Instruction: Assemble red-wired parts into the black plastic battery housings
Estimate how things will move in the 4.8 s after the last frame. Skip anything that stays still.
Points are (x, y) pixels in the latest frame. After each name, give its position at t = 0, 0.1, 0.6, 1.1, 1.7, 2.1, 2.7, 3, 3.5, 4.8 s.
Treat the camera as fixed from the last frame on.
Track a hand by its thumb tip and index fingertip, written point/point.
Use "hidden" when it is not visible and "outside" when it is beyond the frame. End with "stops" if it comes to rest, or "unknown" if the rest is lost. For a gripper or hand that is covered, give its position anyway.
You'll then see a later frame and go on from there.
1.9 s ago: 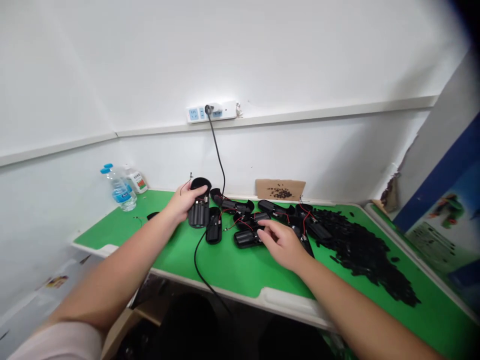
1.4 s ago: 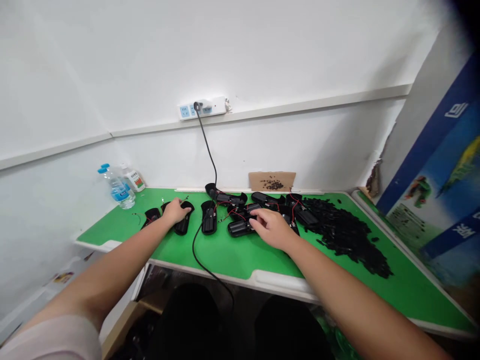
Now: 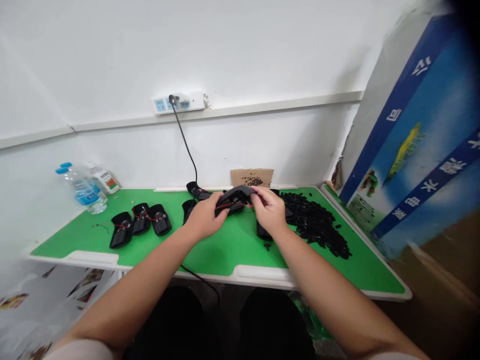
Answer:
black battery housing with red wires: (234, 199) (236, 195) (244, 190) (242, 191) (242, 197) (240, 200) (234, 198) (232, 196) (232, 199) (223, 202)
left hand: (228, 210)/(227, 198) (229, 206)/(228, 192) (249, 195)/(243, 179) (244, 202)/(238, 178) (247, 203)/(242, 181) (246, 202)/(240, 184) (238, 196)/(230, 180) (236, 193)/(228, 179) (241, 197)/(236, 189) (229, 192)/(234, 193)
right hand: (253, 194)/(247, 188) (255, 192)/(251, 186) (259, 194)/(262, 179) (243, 206)/(237, 204) (249, 199)/(247, 198) (251, 196)/(251, 190) (251, 190)/(251, 188) (251, 191)/(251, 191) (260, 193)/(253, 189) (213, 190)/(210, 180)

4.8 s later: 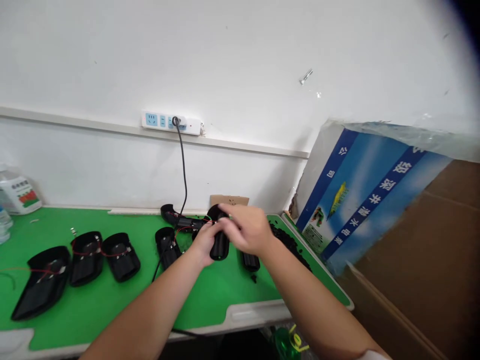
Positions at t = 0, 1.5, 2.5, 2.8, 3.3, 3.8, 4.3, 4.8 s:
left hand: (226, 222)/(227, 223) (230, 229)/(230, 229) (230, 225)/(232, 226) (229, 224)/(230, 227) (233, 228)/(229, 228) stops
right hand: (222, 222)/(215, 209) (278, 247)/(275, 251) (241, 223)/(239, 222) (243, 224)/(239, 223) (241, 227)/(237, 228) (238, 229)/(237, 229) stops

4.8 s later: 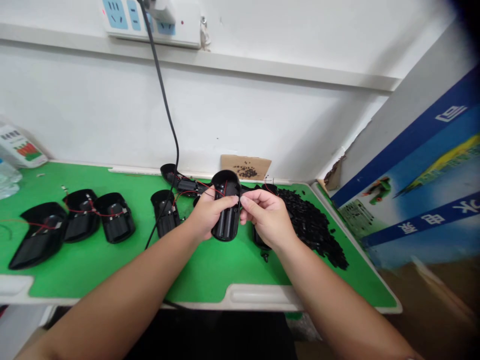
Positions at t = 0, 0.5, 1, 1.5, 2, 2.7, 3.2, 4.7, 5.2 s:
left hand: (242, 199)/(233, 195) (241, 198)/(231, 193) (233, 194)/(224, 184) (235, 194)/(225, 185) (236, 195)/(227, 186) (238, 198)/(228, 190) (238, 199)/(229, 189) (238, 204)/(228, 194) (238, 202)/(227, 193)
right hand: (241, 199)/(242, 200) (241, 199)/(241, 202) (234, 210)/(230, 200) (235, 209)/(232, 198) (237, 207)/(232, 208) (241, 207)/(241, 221) (241, 211)/(235, 213) (241, 210)/(235, 217) (242, 211)/(236, 222)

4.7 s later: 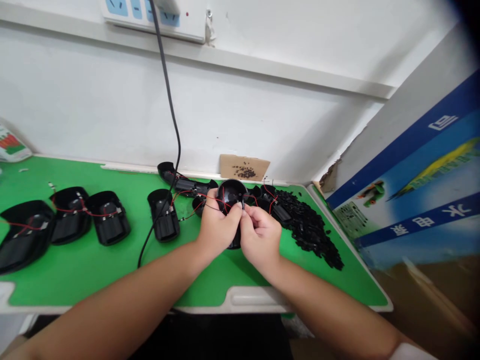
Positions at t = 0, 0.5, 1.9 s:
black battery housing with red wires: (233, 211) (230, 213) (224, 205)
left hand: (240, 205)/(230, 195) (240, 203)/(229, 194) (242, 208)/(228, 185)
right hand: (243, 211)/(237, 219) (244, 212)/(238, 224) (243, 208)/(234, 204)

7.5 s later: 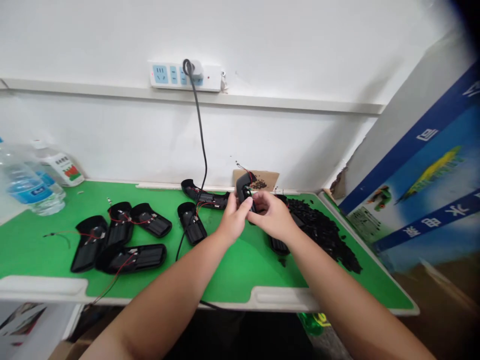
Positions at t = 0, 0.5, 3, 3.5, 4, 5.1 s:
black battery housing with red wires: (246, 192) (244, 200) (239, 211) (244, 214) (244, 209) (251, 214)
left hand: (250, 198)/(246, 190) (245, 195)/(243, 186) (248, 211)/(240, 189) (252, 214)/(245, 191) (250, 212)/(242, 189) (261, 216)/(254, 188)
right hand: (245, 212)/(250, 201) (253, 209)/(257, 218) unknown

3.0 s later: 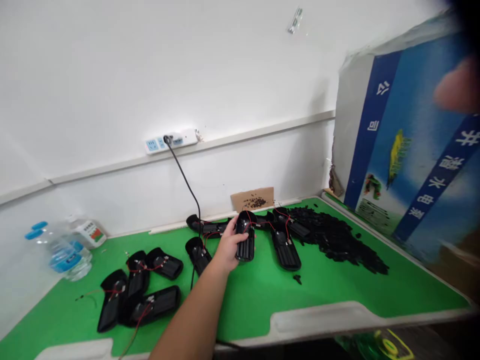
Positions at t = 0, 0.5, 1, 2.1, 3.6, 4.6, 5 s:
left hand: (250, 235)/(241, 214) (255, 237)/(245, 215) (252, 235)/(243, 213) (262, 237)/(251, 211) (250, 227)/(236, 208) (254, 233)/(238, 207) (256, 230)/(242, 207)

